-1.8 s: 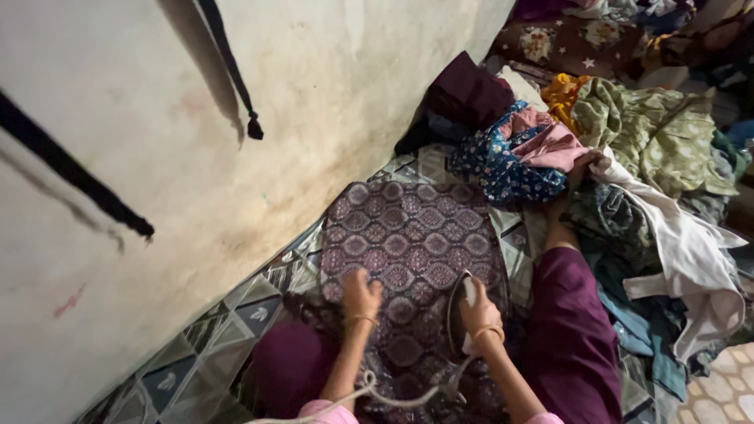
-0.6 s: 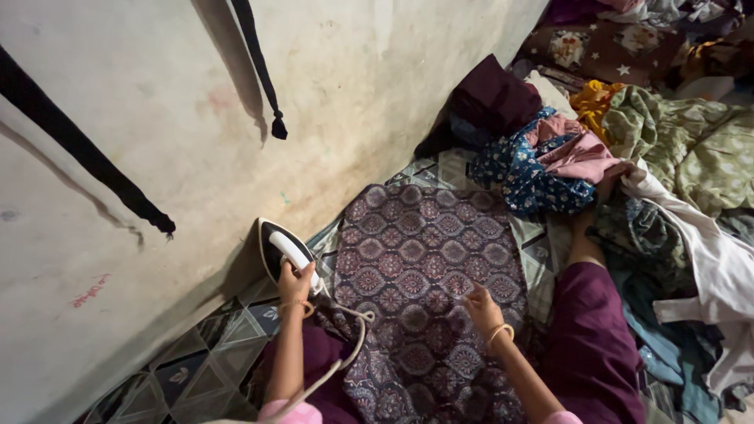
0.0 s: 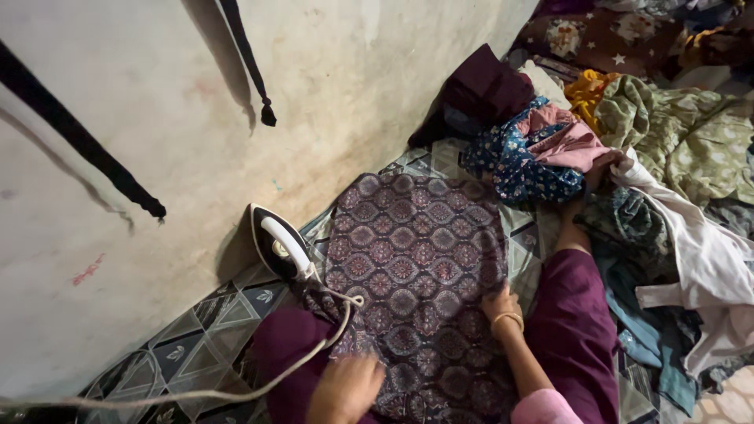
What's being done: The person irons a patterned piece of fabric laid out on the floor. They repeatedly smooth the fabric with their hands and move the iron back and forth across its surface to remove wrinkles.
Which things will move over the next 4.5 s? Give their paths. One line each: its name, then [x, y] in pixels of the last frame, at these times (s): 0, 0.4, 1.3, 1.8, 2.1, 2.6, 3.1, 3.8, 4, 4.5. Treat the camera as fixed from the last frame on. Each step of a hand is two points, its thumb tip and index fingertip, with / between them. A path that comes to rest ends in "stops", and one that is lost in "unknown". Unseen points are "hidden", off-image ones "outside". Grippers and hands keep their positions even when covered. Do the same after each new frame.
black and white clothes iron: [280, 244] [280, 244] [280, 244] [280, 244] [280, 244] [280, 244] [280, 244] [272, 240] [281, 234] [406, 251]
purple patterned fabric: [415, 285] [415, 284] [432, 319] [427, 298] [423, 287] [423, 273] [423, 281] [433, 309] stops
left hand: [388, 361]/[378, 364] [346, 268]/[329, 255] [353, 311]/[347, 298] [388, 275]/[372, 256] [361, 241]/[337, 231] [355, 222]/[341, 211] [377, 244]/[360, 228] [302, 246]/[284, 247] [312, 241]/[295, 242] [409, 225]/[410, 239]
right hand: [480, 291]/[506, 272] [493, 291]/[501, 267] [531, 318]/[538, 321] [441, 284]/[451, 263] [509, 246]/[531, 243] [489, 225]/[508, 219] [466, 245]/[481, 227] [442, 306]/[453, 282] [444, 307]/[454, 281] [450, 305]/[459, 279]

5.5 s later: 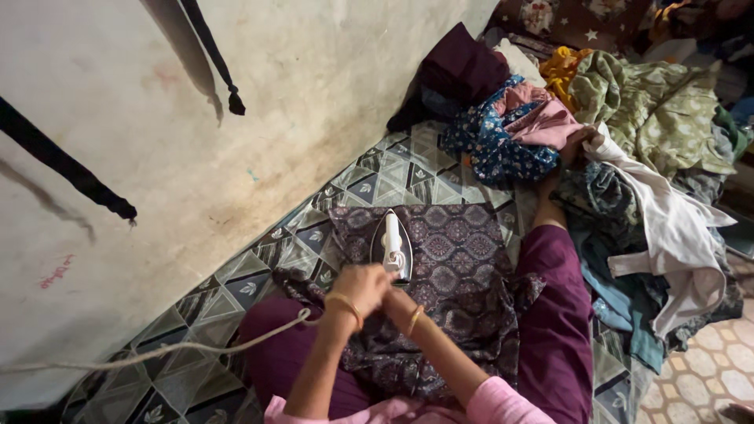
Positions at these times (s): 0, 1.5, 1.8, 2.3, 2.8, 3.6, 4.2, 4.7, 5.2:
black and white clothes iron: [392, 246] [392, 246] [391, 232] [381, 212] [351, 219] [341, 236] [367, 235] [402, 232] [412, 234]
purple patterned fabric: [424, 294] [424, 294] [424, 282] [410, 274] [406, 270] [401, 265] [393, 264] stops
left hand: [392, 272]/[380, 285] [297, 254]/[287, 249] [375, 261]/[372, 236] [333, 261]/[329, 260] [331, 262]/[325, 255] [335, 240]/[323, 239] [342, 248]/[322, 231] [336, 246]/[334, 227] [349, 249]/[345, 228]
right hand: [371, 295]/[366, 292] [424, 277]/[427, 273] [390, 238]/[410, 214] [388, 219]/[396, 197] [362, 227]/[366, 201] [355, 251]/[357, 225] [379, 252]/[383, 224] [417, 244]/[422, 219] [422, 245]/[432, 219]

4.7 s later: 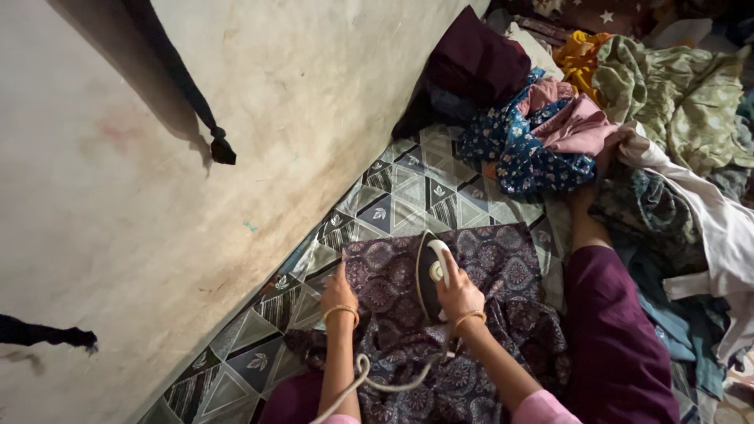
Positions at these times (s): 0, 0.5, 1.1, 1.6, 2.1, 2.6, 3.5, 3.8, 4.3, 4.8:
black and white clothes iron: [436, 276] [448, 278] [387, 267] [448, 256] [510, 248] [519, 256] [500, 270] [501, 282] [496, 282] [335, 321]
left hand: [346, 285]/[341, 262] [361, 287]/[354, 262] [339, 296]/[328, 261] [336, 291]/[331, 266] [336, 288]/[331, 265] [350, 286]/[328, 267] [335, 257]/[330, 247] [337, 261]/[326, 238] [420, 299]/[417, 285] [371, 308]/[334, 296]
right hand: [443, 278]/[447, 248] [450, 279]/[459, 248] [384, 269]/[384, 242] [452, 257]/[455, 232] [512, 243]/[526, 216] [521, 251]/[535, 226] [503, 272]/[514, 242] [505, 285]/[513, 255] [485, 276]/[496, 249] [368, 334]/[371, 289]

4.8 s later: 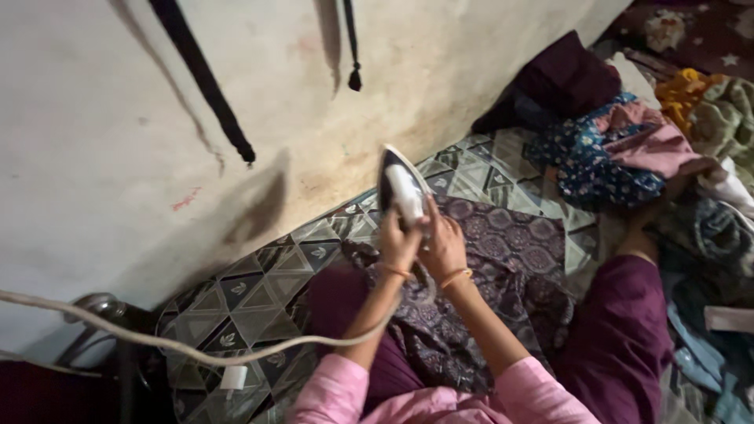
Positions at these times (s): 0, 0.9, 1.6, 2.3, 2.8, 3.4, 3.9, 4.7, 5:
black and white clothes iron: [403, 192] [339, 205] [348, 198] stops
purple patterned fabric: [471, 289] [471, 289] [460, 280] [453, 246] [454, 253] [464, 263] stops
left hand: [426, 216]/[402, 200] [351, 228]/[335, 217] [428, 231]/[416, 227] [424, 177]/[401, 160] [427, 230]/[410, 213] [480, 303]/[464, 263] [454, 261]/[446, 236] [451, 255]/[442, 232] [456, 250]/[444, 228]
right hand: [418, 234]/[430, 196] [500, 288]/[503, 278] [537, 257]/[565, 244] [523, 192]/[541, 178] [527, 257]/[548, 242] [578, 276]/[589, 274] [436, 255]/[439, 237] [441, 238]/[447, 218] [514, 223]/[533, 209]

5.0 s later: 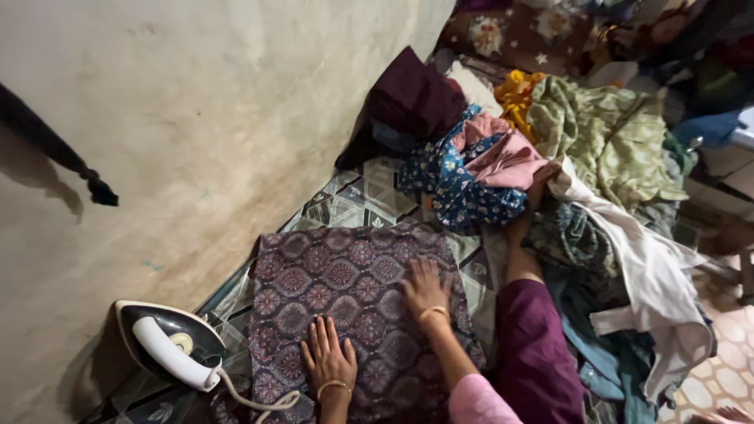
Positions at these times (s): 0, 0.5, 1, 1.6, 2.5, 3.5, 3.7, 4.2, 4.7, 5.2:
black and white clothes iron: [171, 345] [171, 345] [173, 339] [294, 302] [293, 327] [328, 320] [344, 326] [382, 327] [416, 323] [425, 325]
left hand: [346, 341]/[325, 319] [343, 340]/[325, 328] [211, 348]/[184, 347] [280, 291]/[271, 292] [257, 304]/[256, 302] [285, 312]/[275, 306] [283, 312]/[273, 307] [295, 321]/[274, 307] [284, 304]/[270, 293] [276, 302]/[267, 293]
right hand: [402, 282]/[416, 259] [378, 364]/[399, 333] [393, 364]/[411, 335] [394, 366]/[411, 336] [293, 316]/[304, 286] [341, 317]/[335, 290] [358, 322]/[354, 295] [396, 321]/[399, 290] [428, 318]/[438, 290] [437, 318]/[446, 293]

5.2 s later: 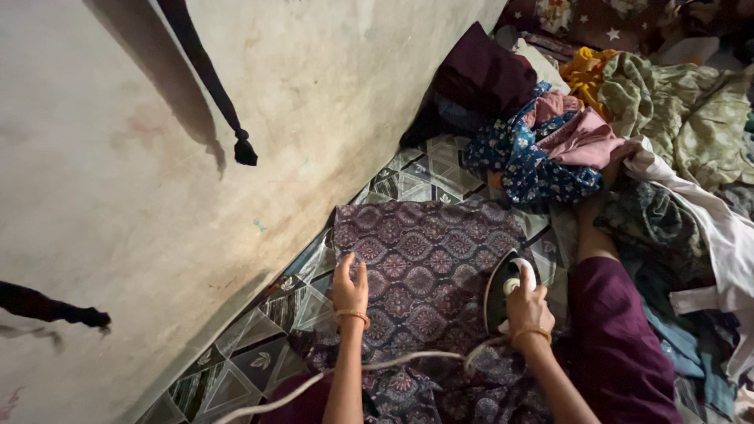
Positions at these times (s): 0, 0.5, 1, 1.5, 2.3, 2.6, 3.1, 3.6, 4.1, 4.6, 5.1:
black and white clothes iron: [509, 292] [513, 291] [493, 322] [344, 319] [290, 292] [313, 302] stops
purple patterned fabric: [426, 304] [426, 304] [426, 304] [426, 304] [425, 310] [422, 309] [397, 313] [411, 308] [512, 220] [517, 219] [429, 262]
left hand: [361, 264]/[351, 255] [366, 268]/[355, 258] [430, 309]/[427, 303] [362, 303]/[347, 305] [308, 298]/[291, 288] [336, 320]/[310, 313] [434, 305]/[417, 302] [402, 164]/[391, 165] [443, 114]/[430, 110] [391, 143]/[382, 137] [379, 238]/[375, 229]
right hand: [516, 288]/[524, 265] [514, 280]/[526, 258] [467, 311]/[468, 298] [449, 355]/[455, 310] [522, 315]/[546, 297] [519, 311]/[529, 304] [466, 360]/[468, 335] [486, 395]/[502, 377] [634, 312]/[634, 304] outside/[535, 375] [503, 360]/[506, 331]

